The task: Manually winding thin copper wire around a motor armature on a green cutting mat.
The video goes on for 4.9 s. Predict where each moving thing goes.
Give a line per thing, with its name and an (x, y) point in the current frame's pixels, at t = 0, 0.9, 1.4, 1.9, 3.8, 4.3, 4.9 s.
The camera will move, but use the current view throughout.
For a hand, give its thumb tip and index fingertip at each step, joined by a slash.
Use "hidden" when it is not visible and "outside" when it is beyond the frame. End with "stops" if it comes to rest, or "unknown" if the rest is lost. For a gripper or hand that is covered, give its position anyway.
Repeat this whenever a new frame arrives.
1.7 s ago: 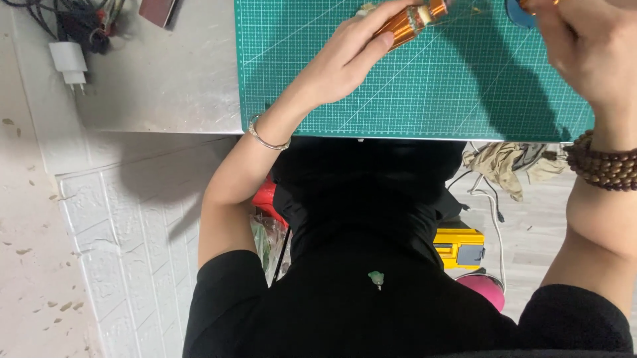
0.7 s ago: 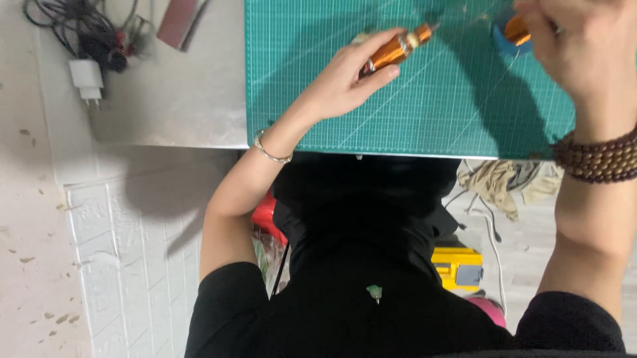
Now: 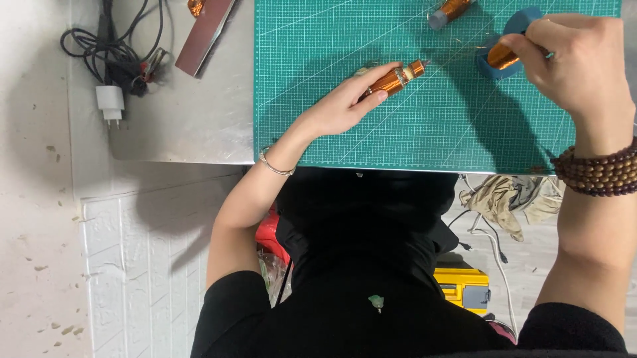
copper-wound motor armature: (390, 83) (384, 91) (380, 94) hidden (309, 62) (300, 87) (311, 86)
left hand: (386, 93)/(398, 63) (382, 92)/(398, 74) (372, 88)/(389, 80) (366, 72)/(360, 85) (312, 52)/(311, 31) (300, 86)/(282, 74) (544, 237)/(569, 199)
right hand: (503, 35)/(549, 63) (483, 36)/(518, 62) unknown

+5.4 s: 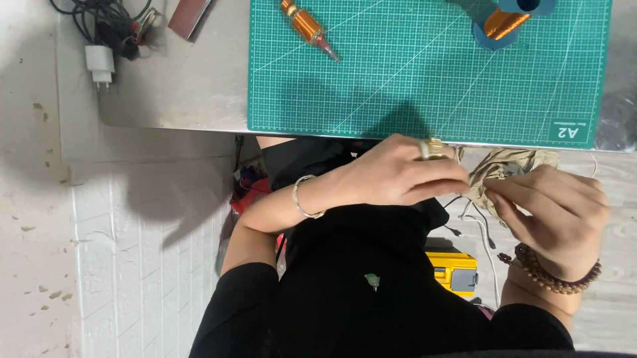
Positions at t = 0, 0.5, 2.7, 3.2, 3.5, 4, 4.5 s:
thin copper wire strand: (478, 183) (411, 170) (395, 124) (426, 138) (349, 155) (405, 164) (375, 168)
left hand: (462, 194)/(467, 181) (403, 170)/(395, 161) (217, 116)/(215, 123) (278, 132)/(278, 130) (337, 153)/(343, 147) (333, 191)/(329, 186) (369, 142)/(377, 125)
right hand: (486, 190)/(492, 186) (419, 177)/(430, 157) unknown

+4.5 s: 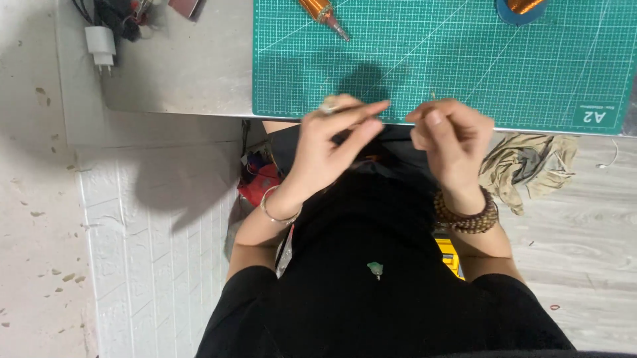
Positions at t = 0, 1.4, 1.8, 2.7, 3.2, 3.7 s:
thin copper wire strand: (383, 154) (363, 141) (363, 169) (392, 199) (429, 193) (431, 203)
left hand: (377, 126)/(386, 108) (379, 95)/(391, 88) (304, 58)/(318, 52) (407, 131)/(416, 127) (394, 154)/(403, 145) (394, 152)/(399, 146)
right hand: (429, 111)/(412, 120) (385, 120)/(369, 113) (432, 129)/(420, 131) (450, 157)/(443, 112) (412, 152)/(402, 163) (399, 155)/(390, 156)

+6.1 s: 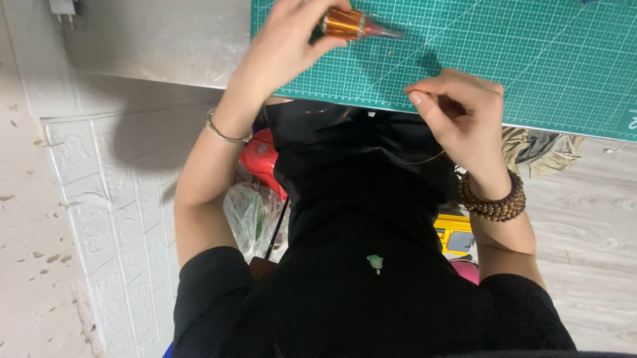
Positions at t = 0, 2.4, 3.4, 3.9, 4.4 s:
copper-wound motor armature: (344, 25) (357, 53) (356, 51) (359, 47) (368, 48)
thin copper wire strand: (428, 160) (408, 62) (390, 59) hidden hidden
left hand: (348, 49)/(348, 15) (347, 63)/(341, 57) (349, 61)/(343, 59) (351, 60)/(346, 54) (356, 62)/(355, 57)
right hand: (411, 90)/(408, 91) (418, 53)/(418, 67) (394, 56)/(395, 60) (390, 57)/(393, 52) (394, 51)/(392, 54)

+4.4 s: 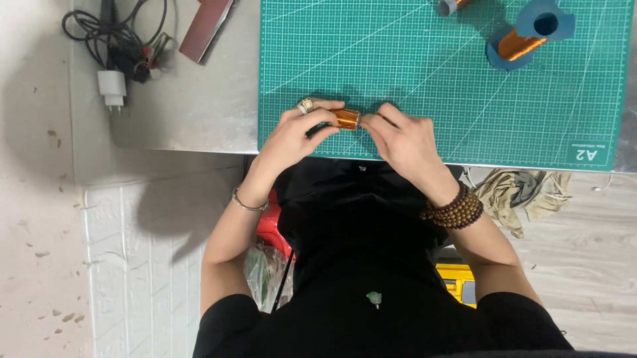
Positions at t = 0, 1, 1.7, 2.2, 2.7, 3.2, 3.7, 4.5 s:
thin copper wire strand: hidden (377, 114) (367, 126) (368, 125) (370, 116) (369, 114) (366, 117) (363, 125)
right hand: (365, 120)/(364, 122) (380, 130)/(386, 125) (369, 127)/(372, 126) (371, 126)/(374, 131) (372, 124)/(374, 127) (373, 122)/(373, 121) (370, 123)/(369, 123) (364, 125)/(368, 124)

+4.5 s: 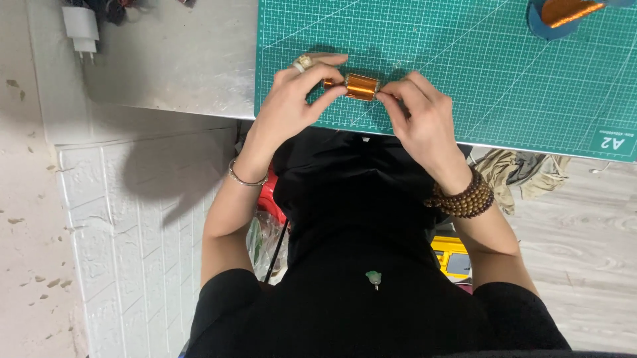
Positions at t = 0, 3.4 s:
right hand: (379, 93)/(384, 91) (569, 120)/(583, 62)

